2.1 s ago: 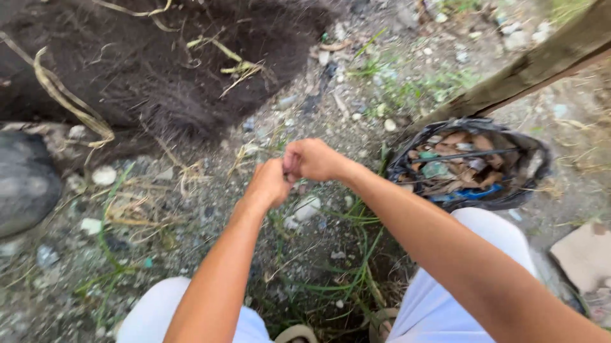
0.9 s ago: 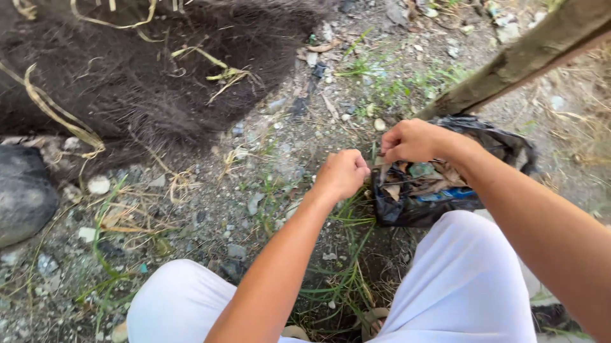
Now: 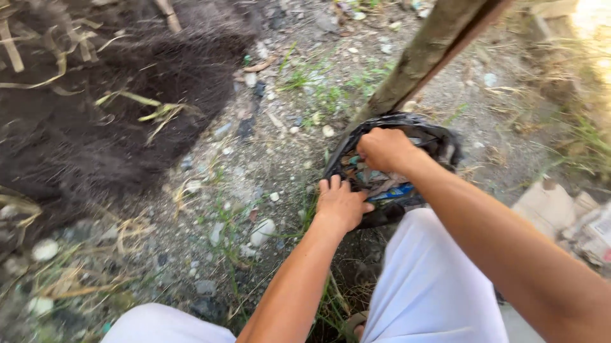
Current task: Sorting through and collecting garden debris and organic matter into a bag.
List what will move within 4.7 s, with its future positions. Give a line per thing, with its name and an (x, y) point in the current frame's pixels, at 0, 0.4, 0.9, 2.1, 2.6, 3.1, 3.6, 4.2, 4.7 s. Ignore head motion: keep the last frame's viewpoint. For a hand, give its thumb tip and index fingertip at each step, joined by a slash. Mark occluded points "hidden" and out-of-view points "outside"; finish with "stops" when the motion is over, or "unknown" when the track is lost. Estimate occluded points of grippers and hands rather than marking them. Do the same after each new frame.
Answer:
black plastic bag: (393, 170) (391, 170) (397, 171) (394, 169) (352, 176) (269, 139) (242, 150) (247, 142) (251, 144)
left hand: (369, 210)/(364, 203) (369, 207)/(351, 203) (332, 185)/(322, 176) (312, 175)/(310, 177) (261, 133)/(260, 129) (192, 132)/(194, 131) (200, 161)/(184, 152) (207, 176)/(195, 153) (215, 182)/(209, 159)
right hand: (371, 160)/(364, 157) (370, 162)/(366, 157) (378, 158)/(377, 158) (361, 173)/(354, 174) (343, 134)/(330, 135) (298, 115)/(285, 110) (230, 202)/(241, 192) (257, 221)/(253, 215) (250, 219)/(239, 210)

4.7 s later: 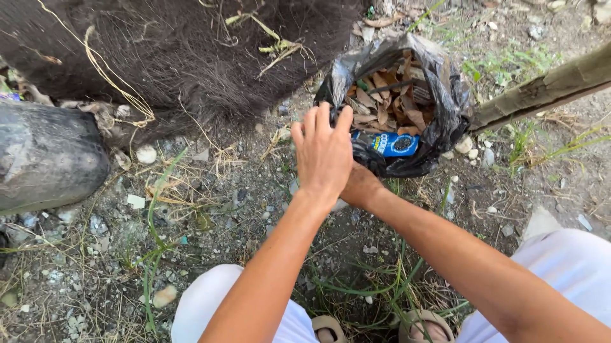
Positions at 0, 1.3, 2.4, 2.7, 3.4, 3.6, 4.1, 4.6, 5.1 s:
black plastic bag: (396, 105) (409, 120) (367, 129) (364, 130) (359, 132) (357, 128) (373, 103) (387, 108) (375, 121)
left hand: (343, 135)/(346, 110) (310, 86)/(313, 91) (332, 123)/(324, 110) (327, 129)/(334, 104) (339, 171)/(337, 154) (340, 172)/(337, 159) (356, 145)/(349, 145) (362, 133)/(360, 136) (347, 153)/(346, 155)
right hand: (337, 184)/(326, 171) (415, 104)/(415, 87) (369, 133)/(348, 107) (372, 134)/(354, 118) (365, 169)/(378, 138) (375, 169)/(376, 130) (399, 130)/(392, 103) (388, 97)/(380, 83) (360, 124)/(371, 119)

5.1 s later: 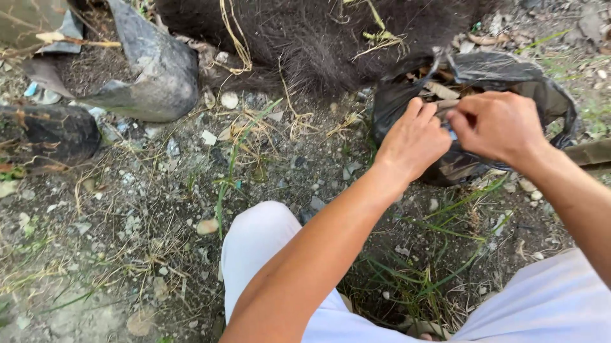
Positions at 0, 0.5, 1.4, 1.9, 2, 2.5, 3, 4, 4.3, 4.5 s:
black plastic bag: (470, 114) (474, 120) (419, 134) stops
bunch of dry brown leaves: hidden hidden hidden hidden hidden (209, 52) (208, 59) (220, 69) (220, 71) (224, 73)
left hand: (431, 137)/(428, 140) (422, 140)/(421, 134) (263, 106)/(260, 110) (241, 119)/(232, 111) (242, 119)/(235, 113) (243, 111)/(223, 90) (235, 93)/(219, 82) (234, 81)/(229, 83) (237, 81)/(228, 84) (246, 85)/(233, 86)
right hand: (453, 115)/(462, 115) (434, 117)/(449, 126) (306, 105)/(318, 88) (275, 87)/(279, 72) (263, 86)/(264, 73) (230, 74)/(225, 64) (238, 70)/(222, 65) (237, 78)/(219, 71) (239, 78)/(228, 74) (241, 81)/(226, 78)

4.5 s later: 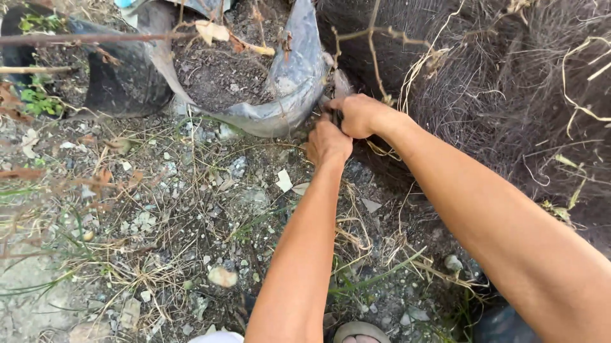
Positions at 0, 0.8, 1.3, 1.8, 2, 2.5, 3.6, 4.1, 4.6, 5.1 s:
bunch of dry brown leaves: (334, 103) (342, 106) (348, 100) (404, 131) (416, 136) (423, 142) (598, 256) outside outside outside
left hand: (349, 131)/(331, 120) (342, 140)/(330, 129) (365, 106)/(353, 117) (426, 148)/(409, 142) (437, 155)/(422, 136) (453, 163)/(428, 143) outside/(575, 226) outside outside outside
right hand: (346, 124)/(329, 106) (359, 126)/(353, 118) (373, 158)/(363, 145) (420, 203)/(402, 184) (426, 211)/(409, 191) (442, 203)/(460, 205) outside outside outside outside

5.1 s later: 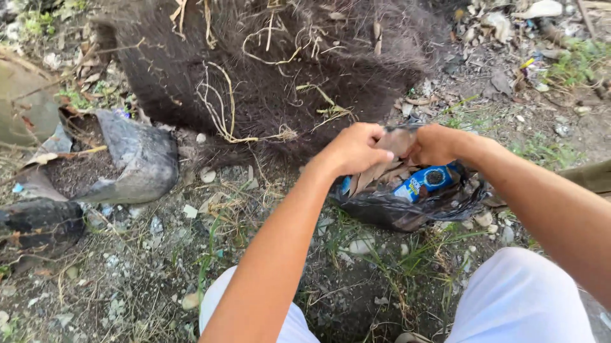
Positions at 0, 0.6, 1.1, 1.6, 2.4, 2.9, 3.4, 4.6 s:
black plastic bag: (409, 181) (405, 178) (395, 176) (400, 175) (380, 187) (383, 187) (396, 180) (385, 196)
bunch of dry brown leaves: (384, 155) (404, 159) (396, 160) (391, 164) hidden hidden hidden hidden
left hand: (390, 158)/(387, 146) (396, 173)/(392, 153) (358, 169)/(361, 162) (356, 164)/(359, 160) (372, 172)/(376, 163) (376, 167)/(378, 165) (378, 169)/(381, 163) (404, 165)/(401, 154)
right hand: (416, 165)/(410, 160) (411, 158)/(408, 156) (420, 159)/(419, 154) (417, 166)/(415, 157) (414, 153)/(415, 153) (416, 119)/(423, 130) (404, 125)/(409, 124) (396, 144)/(400, 132)

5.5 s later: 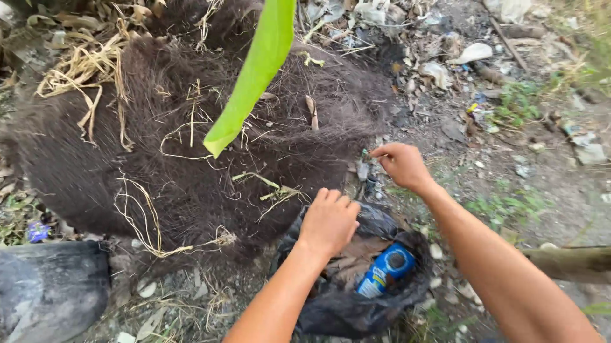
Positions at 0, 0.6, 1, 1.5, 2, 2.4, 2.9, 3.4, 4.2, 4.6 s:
black plastic bag: (355, 272) (363, 272) (360, 267) (357, 257) (347, 267) (340, 267) (340, 267) (340, 267) (340, 267) (343, 258)
narrow curled dry leaf: (312, 112) (312, 112) (312, 112) (312, 112) (312, 112) (312, 112) (312, 112) (312, 112) (317, 144) hidden
left hand: (357, 225)/(350, 213) (351, 216)/(348, 205) (367, 230)/(359, 208) (348, 233)/(348, 221) (343, 221)/(342, 218) (342, 232)/(337, 228) (315, 174)/(310, 156) (311, 179)/(309, 163) (316, 184)/(308, 171) (323, 199)/(317, 190)
right hand: (381, 159)/(374, 154) (385, 195)/(371, 176) (372, 221)/(370, 220) (391, 234)/(386, 227) (351, 166)/(357, 163) (318, 142)/(326, 132) (318, 141)/(321, 140) (319, 135)/(324, 128) (357, 149)/(355, 142) (364, 196)/(354, 185)

